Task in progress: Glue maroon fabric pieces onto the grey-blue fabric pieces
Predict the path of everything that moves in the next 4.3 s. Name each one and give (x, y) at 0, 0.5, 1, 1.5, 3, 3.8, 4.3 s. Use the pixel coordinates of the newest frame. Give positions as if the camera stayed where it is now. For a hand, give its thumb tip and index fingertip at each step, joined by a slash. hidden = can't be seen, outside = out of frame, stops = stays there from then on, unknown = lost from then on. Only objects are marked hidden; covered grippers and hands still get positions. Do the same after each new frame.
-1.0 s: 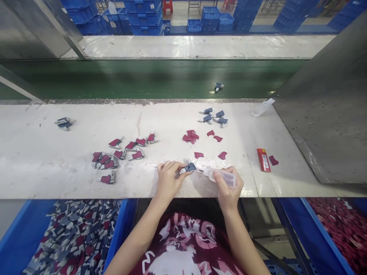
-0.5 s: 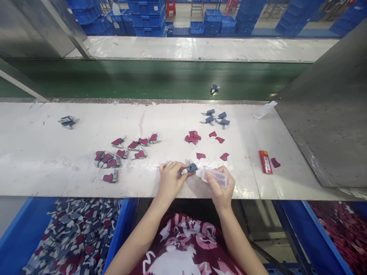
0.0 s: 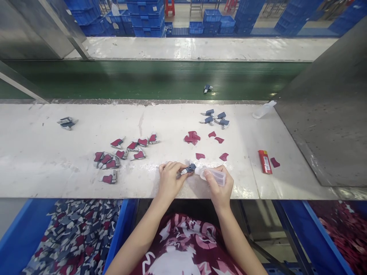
clear plastic glue bottle: (213, 176) (245, 157) (243, 149) stops
grey-blue fabric piece: (190, 169) (189, 169) (189, 168) (189, 168) (194, 168) (198, 170) (203, 174)
grey-blue fabric piece: (207, 89) (207, 89) (207, 89) (195, 84) (197, 126) stops
maroon fabric piece: (219, 140) (219, 140) (219, 140) (218, 137) (196, 168) (200, 172) (205, 175)
left hand: (190, 172)/(188, 170) (188, 173)/(188, 166) (194, 95)/(192, 90) (190, 90)/(193, 91) (193, 173)/(193, 168) (199, 177)/(198, 172) (201, 180)/(201, 174)
right hand: (206, 170)/(211, 177) (240, 161)/(251, 162) (237, 149)/(254, 144) (218, 144)/(217, 135) (200, 167)/(202, 169) (203, 172)/(204, 174) (210, 171)/(204, 166)

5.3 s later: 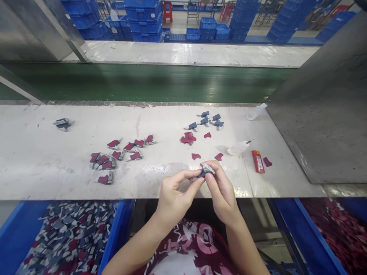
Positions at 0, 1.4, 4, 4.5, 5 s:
grey-blue fabric piece: (204, 172) (197, 182) (121, 141) stops
maroon fabric piece: hidden (195, 178) (120, 141) stops
maroon fabric piece: (196, 156) (196, 156) (196, 156) (203, 146) hidden
left hand: (203, 179)/(204, 174) (198, 182)/(200, 181) (206, 159)/(201, 138) (213, 158)/(210, 136) (210, 145)/(210, 146)
right hand: (208, 175)/(201, 166) (198, 186)/(198, 178) unknown

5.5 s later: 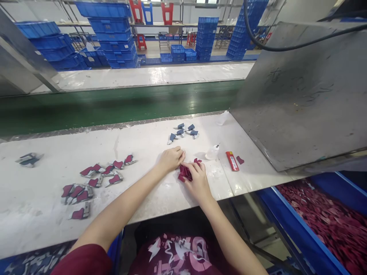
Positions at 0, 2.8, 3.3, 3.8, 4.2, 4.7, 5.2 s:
clear plastic glue bottle: (212, 154) (212, 154) (212, 154) (212, 154) (215, 154) (215, 174) (190, 181)
grey-blue fabric piece: (172, 137) (172, 137) (172, 137) (172, 137) (172, 138) (162, 176) (162, 187)
left hand: (184, 153)/(181, 159) (146, 180)/(145, 181) (173, 184)/(173, 182) (177, 176)/(180, 169) (172, 143)/(172, 136) (158, 168)/(162, 173) (162, 190)/(160, 185)

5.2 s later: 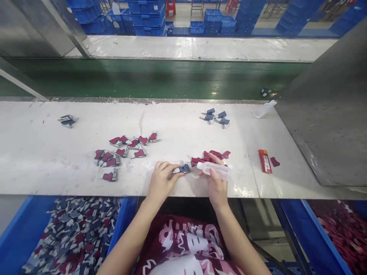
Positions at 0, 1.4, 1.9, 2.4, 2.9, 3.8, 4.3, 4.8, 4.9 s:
clear plastic glue bottle: (214, 170) (214, 180) (209, 183) (206, 182) (206, 180) (209, 178) (259, 156) (255, 157) (255, 157)
grey-blue fabric piece: (265, 92) (265, 92) (265, 92) (265, 92) (265, 92) (265, 92) (265, 92) (205, 87) (205, 87)
left hand: (182, 172)/(181, 168) (183, 174)/(183, 172) (184, 174)/(184, 171) (184, 174)/(184, 171) (185, 175)/(184, 171) (184, 174)/(184, 171) (182, 166)/(183, 149) (206, 95)/(203, 86) (205, 94)/(206, 86)
right hand: (210, 167)/(209, 156) (206, 173)/(206, 168) (202, 177)/(201, 173) (199, 176)/(198, 173) (199, 175)/(198, 170) (203, 174)/(200, 172) (250, 153)/(273, 154) (220, 169)/(228, 156) (219, 167)/(224, 157)

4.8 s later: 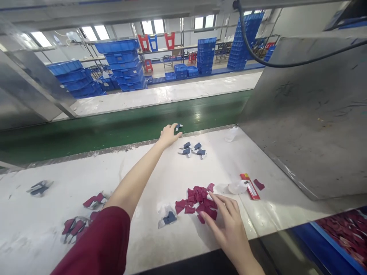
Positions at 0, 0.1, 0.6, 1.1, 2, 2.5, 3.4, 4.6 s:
grey-blue fabric piece: (169, 218) (169, 218) (169, 218) (170, 219) (171, 226) (172, 227) (174, 228) (177, 227)
grey-blue fabric piece: (178, 128) (179, 126) (186, 143) stops
maroon fabric piece: hidden hidden (211, 196) (195, 208) (174, 231) (174, 230) (176, 231) (177, 233)
left hand: (181, 133)/(177, 125) (181, 131)/(180, 124) (179, 145)/(180, 138) (169, 224)/(169, 219) (173, 239)/(171, 222) (177, 243)/(172, 222) (177, 242)/(173, 228) (176, 241)/(175, 229)
right hand: (207, 213)/(210, 196) (207, 209)/(208, 195) (214, 197)/(214, 197) (197, 206)/(200, 203) (178, 236)/(181, 228) (178, 232)/(181, 228) (181, 235)/(180, 231) (183, 227)/(177, 222)

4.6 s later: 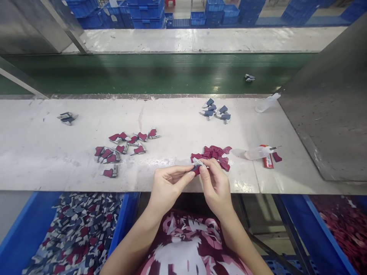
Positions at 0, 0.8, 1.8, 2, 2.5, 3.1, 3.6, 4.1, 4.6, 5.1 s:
grey-blue fabric piece: (197, 166) (196, 182) (197, 179) (198, 180) (193, 176) (191, 173) (188, 171) (190, 167) (187, 166) (185, 167)
maroon fabric piece: (197, 170) (197, 177) (196, 174) (200, 177) (193, 177) (192, 170) (191, 165) (192, 169) (189, 167) (188, 167)
left hand: (196, 175)/(195, 167) (191, 172)/(198, 177) (191, 175)/(200, 174) (191, 176)/(200, 175) (196, 179)/(196, 172) (195, 178)/(193, 173) (189, 171)/(190, 168) (195, 173)/(192, 167) (186, 165)/(186, 169) (192, 168)/(186, 165)
right hand: (202, 167)/(196, 163) (192, 186)/(193, 176) (194, 183)/(200, 177) (193, 184)/(206, 178) (198, 180)/(197, 185) (198, 177)/(194, 165) (194, 178)/(191, 167) (197, 172)/(194, 167) (196, 169)/(189, 167) (190, 168)/(189, 164)

